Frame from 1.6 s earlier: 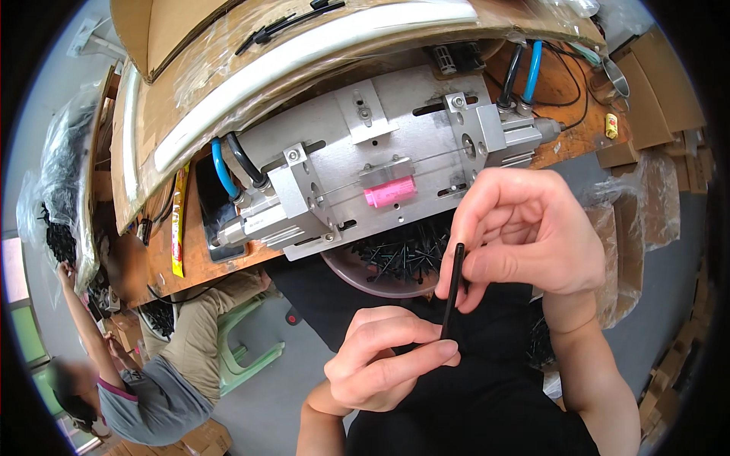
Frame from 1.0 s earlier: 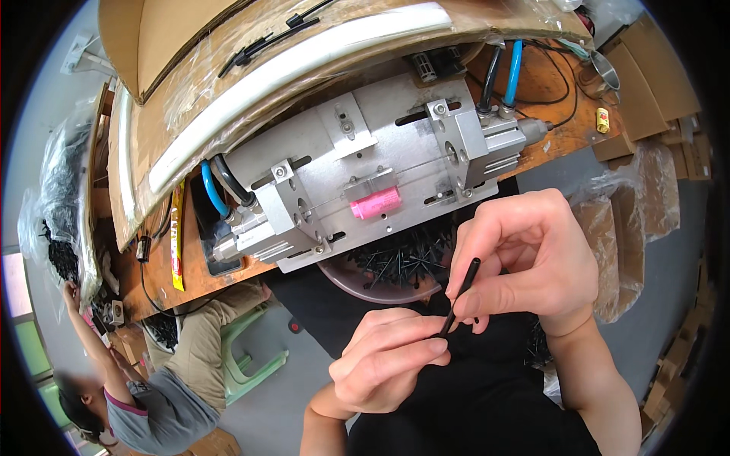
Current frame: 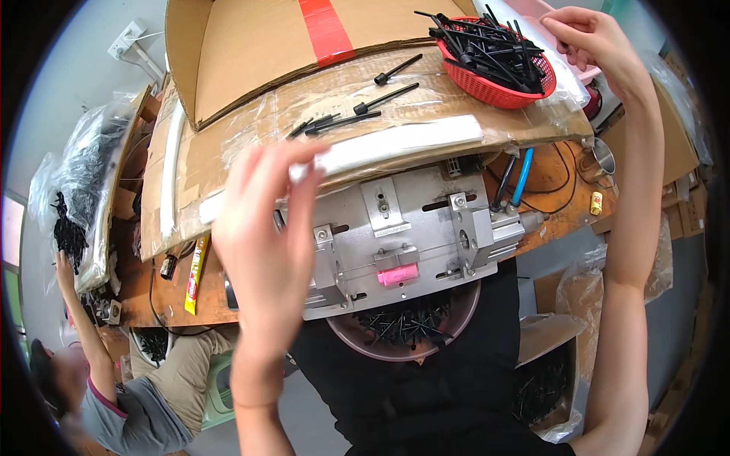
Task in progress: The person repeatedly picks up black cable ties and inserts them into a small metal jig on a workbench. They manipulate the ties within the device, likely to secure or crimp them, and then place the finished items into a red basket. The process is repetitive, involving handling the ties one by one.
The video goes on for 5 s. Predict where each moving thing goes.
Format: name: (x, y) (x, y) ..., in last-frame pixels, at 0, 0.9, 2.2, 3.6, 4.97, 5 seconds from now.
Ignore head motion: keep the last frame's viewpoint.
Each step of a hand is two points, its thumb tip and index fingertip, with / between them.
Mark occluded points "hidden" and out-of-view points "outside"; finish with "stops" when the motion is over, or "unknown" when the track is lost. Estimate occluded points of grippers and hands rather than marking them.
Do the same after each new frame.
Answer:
black plastic wand stem: (343, 122) (334, 105) (450, 340) (396, 260) hidden hidden
black plastic wand stem: (386, 99) (386, 99) (386, 99) (386, 99) (390, 281) (399, 284)
small black brush tip: hidden (529, 208) (468, 279) (391, 239) hidden hidden
small black brush tip: (324, 120) (324, 120) (324, 120) (324, 120) (394, 231) (407, 248)
left hand: (314, 182)/(320, 160) (313, 106)/(322, 91) (434, 363)/(448, 341) (407, 316)/(402, 271) (405, 334)/(385, 295) (407, 336)/(389, 297)
right hand: (549, 26)/(550, 31) (530, 197)/(518, 179) (462, 279)/(456, 265) (499, 226)/(480, 231) (391, 217)/(382, 209) (400, 225)/(392, 217)

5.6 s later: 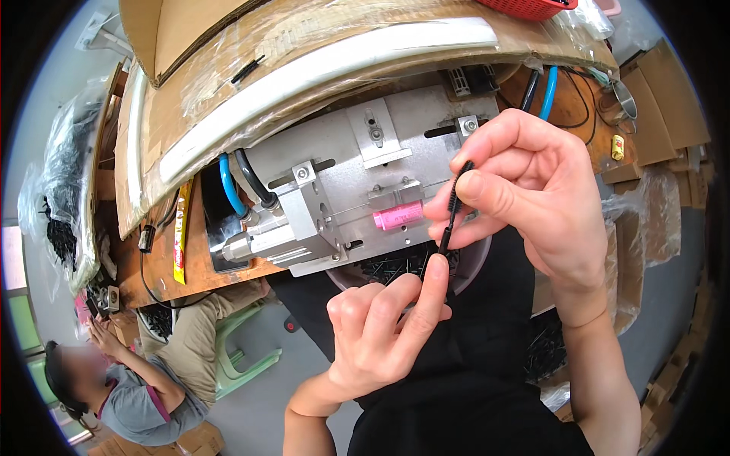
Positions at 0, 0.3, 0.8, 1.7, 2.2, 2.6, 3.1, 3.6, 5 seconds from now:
black plastic wand stem: (444, 245) (448, 261) (402, 202) hidden hidden hidden hidden hidden hidden
black plastic wand stem: outside outside outside outside (417, 98) (444, 243) (448, 245) (463, 275) hidden
small black brush tip: (459, 192) (455, 208) (394, 175) hidden hidden hidden hidden hidden hidden
small black brush tip: (246, 70) (246, 70) (246, 70) (329, 52) (543, 119) (512, 170) (495, 178) (488, 217) hidden
red basket of black wands: (525, 7) (525, 7) (525, 7) (525, 7) (525, 7) (525, 7) (525, 7) hidden outside
left hand: (434, 303)/(433, 259) (454, 346)/(439, 276) (424, 271)/(405, 221) (262, 61)/(277, 29) (393, 178)/(398, 84) (434, 294)/(439, 250) (404, 310)/(438, 268) (442, 339)/(457, 304) (410, 287)/(396, 236)
right hand: (457, 172)/(457, 157) (456, 193)/(461, 176) (493, 152)/(473, 137) (357, 48)/(338, 36) (553, 101)/(530, 92) (529, 137)/(512, 135) (506, 147)/(501, 146) (483, 218)/(488, 203) outside

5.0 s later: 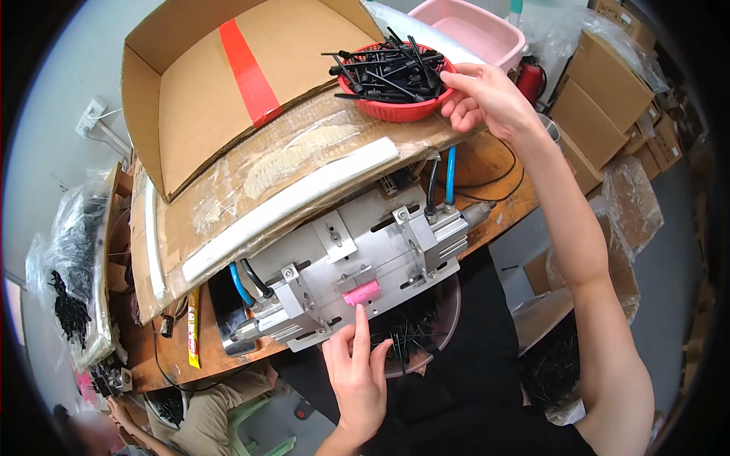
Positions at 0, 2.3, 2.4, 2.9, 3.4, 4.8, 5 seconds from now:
red basket of black wands: (395, 82) (464, 165) stops
left hand: (386, 345)/(362, 306) (381, 368)/(376, 348) (368, 366)/(362, 348) (323, 337)/(321, 329) (291, 326)/(289, 318) (202, 362)/(222, 361) (213, 365)/(231, 367)
right hand: (441, 71)/(437, 79) (473, 112)/(471, 111) (475, 118)/(476, 116) (545, 171)/(535, 167) (562, 247)/(555, 239) (541, 188)/(560, 178) (562, 235)/(575, 218)

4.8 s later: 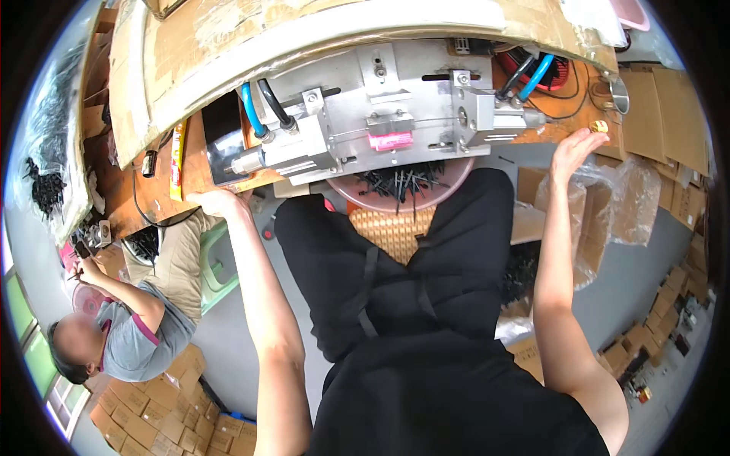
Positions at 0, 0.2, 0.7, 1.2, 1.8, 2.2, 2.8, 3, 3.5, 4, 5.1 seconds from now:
orange stool with woven cushion: (391, 231) (391, 231) (391, 231) (391, 231) (375, 265) (281, 317) (274, 316) stops
black mascara wand: hidden hidden hidden (347, 186) (347, 186) (347, 186) (347, 186) (347, 186) (359, 179) (400, 148) (386, 203)
black mascara wand: hidden hidden hidden hidden hidden hidden hidden hidden hidden (408, 181) (426, 225)
left hand: (183, 195)/(202, 189) (192, 195)/(210, 193) (195, 177)/(216, 185) (219, 192)/(233, 176) (322, 280)/(331, 273) (238, 329)/(243, 324) (322, 246)/(322, 242) (337, 203)/(337, 202) (352, 182)/(352, 179) (404, 151)/(397, 148) (384, 199)/(390, 200)
right hand: (584, 129)/(603, 133) (580, 179)/(597, 174) (542, 332)/(564, 323) (551, 326)/(544, 308) (411, 285)/(423, 270) (307, 341)/(312, 327) (413, 223)/(410, 223) (423, 185)/(423, 183) (418, 168)/(419, 165) (423, 180)/(424, 178) (423, 232)/(421, 228)

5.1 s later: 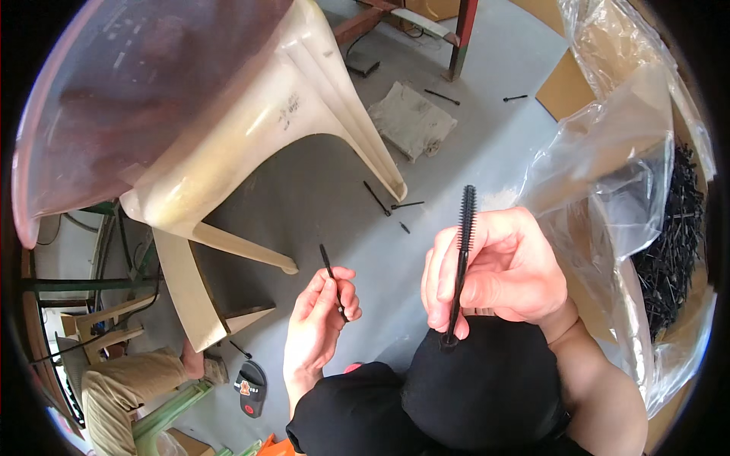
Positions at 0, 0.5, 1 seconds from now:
black mascara wand: (333, 282) (262, 381) (248, 428)
left hand: (327, 276)/(349, 272) (279, 392)/(286, 369) (238, 454)/(267, 435)

